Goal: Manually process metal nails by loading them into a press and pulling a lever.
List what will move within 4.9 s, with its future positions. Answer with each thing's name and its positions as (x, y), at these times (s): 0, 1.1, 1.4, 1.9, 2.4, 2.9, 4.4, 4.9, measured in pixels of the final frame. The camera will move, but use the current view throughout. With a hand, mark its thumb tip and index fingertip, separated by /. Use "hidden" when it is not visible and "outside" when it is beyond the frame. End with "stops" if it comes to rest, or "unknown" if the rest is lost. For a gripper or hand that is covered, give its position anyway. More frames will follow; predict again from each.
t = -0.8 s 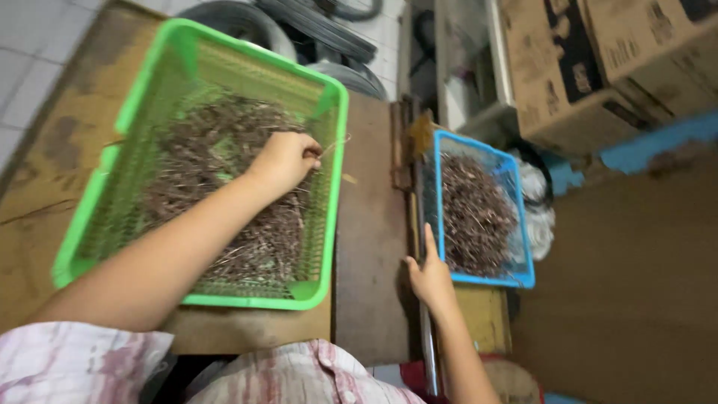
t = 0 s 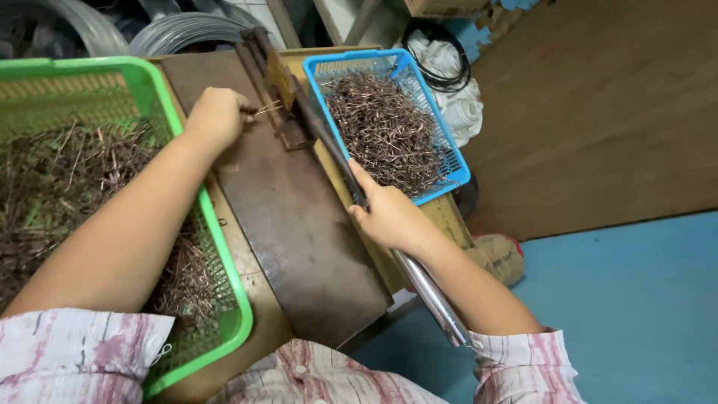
steel press lever: (368, 206) (355, 210) (356, 210) (352, 211) (352, 212) (351, 210) stops
U-shaped copper wire nail: (267, 108) (282, 103) (282, 103) (282, 101) (282, 101) (282, 101) (282, 99) hidden
left hand: (251, 116)/(255, 112) (268, 107)/(275, 99) (268, 107)/(274, 99) (266, 105)/(271, 98) (269, 106)/(276, 99) (269, 104)/(275, 97) (390, 160)/(392, 131) (387, 172)/(388, 143)
right hand: (351, 212)/(349, 164) (346, 218)/(344, 171) (345, 219)/(344, 172) (344, 215)/(344, 168) (342, 215)/(343, 168) (342, 214)/(343, 167) (341, 216)/(354, 202) (347, 217)/(352, 211)

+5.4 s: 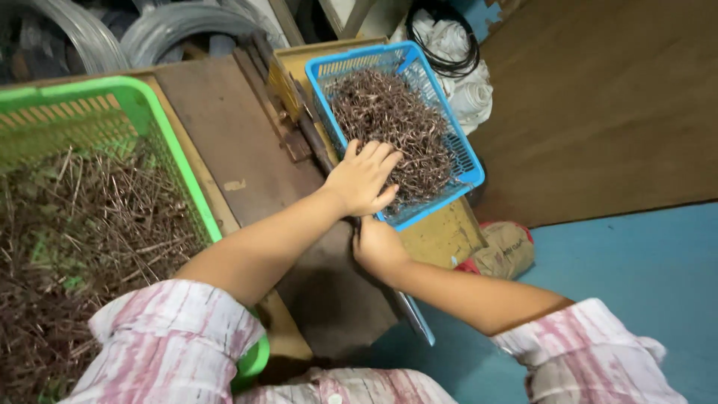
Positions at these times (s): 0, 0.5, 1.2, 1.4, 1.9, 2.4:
left hand: (397, 192)/(398, 157) (397, 188)/(398, 153) (395, 189)/(393, 156) (397, 189)/(395, 154) (265, 97)/(238, 77) (274, 116)/(265, 122)
right hand: (359, 231)/(365, 228) (359, 230)/(364, 223) (359, 235)/(365, 223) (359, 232)/(364, 222) (348, 235)/(350, 189) (350, 237)/(348, 192)

